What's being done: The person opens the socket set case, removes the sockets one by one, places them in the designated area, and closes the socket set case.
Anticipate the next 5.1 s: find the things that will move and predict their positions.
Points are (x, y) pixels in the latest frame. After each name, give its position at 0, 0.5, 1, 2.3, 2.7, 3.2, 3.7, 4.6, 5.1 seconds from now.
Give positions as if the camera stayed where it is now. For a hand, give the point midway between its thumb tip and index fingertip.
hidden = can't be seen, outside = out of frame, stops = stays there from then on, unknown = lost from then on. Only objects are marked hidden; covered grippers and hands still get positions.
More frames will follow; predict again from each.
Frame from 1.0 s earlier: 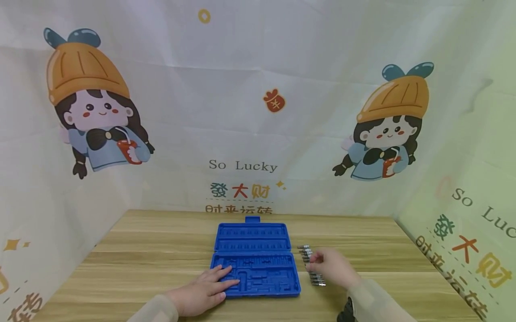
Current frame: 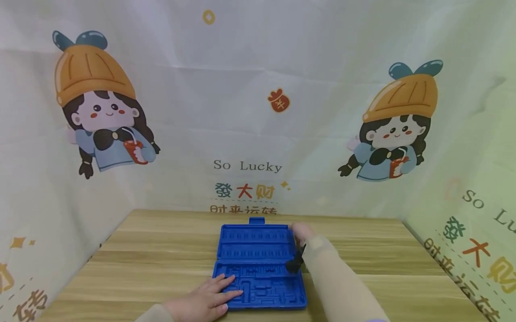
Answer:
blue plastic socket set case: (259, 266) (258, 263) (257, 265) (257, 280) stops
left hand: (233, 290) (234, 290) (229, 233) (222, 261) (227, 286) (236, 281) stops
right hand: (280, 222) (282, 211) (283, 219) (283, 262) (277, 287) (274, 296) (248, 291) (249, 285) (270, 290)

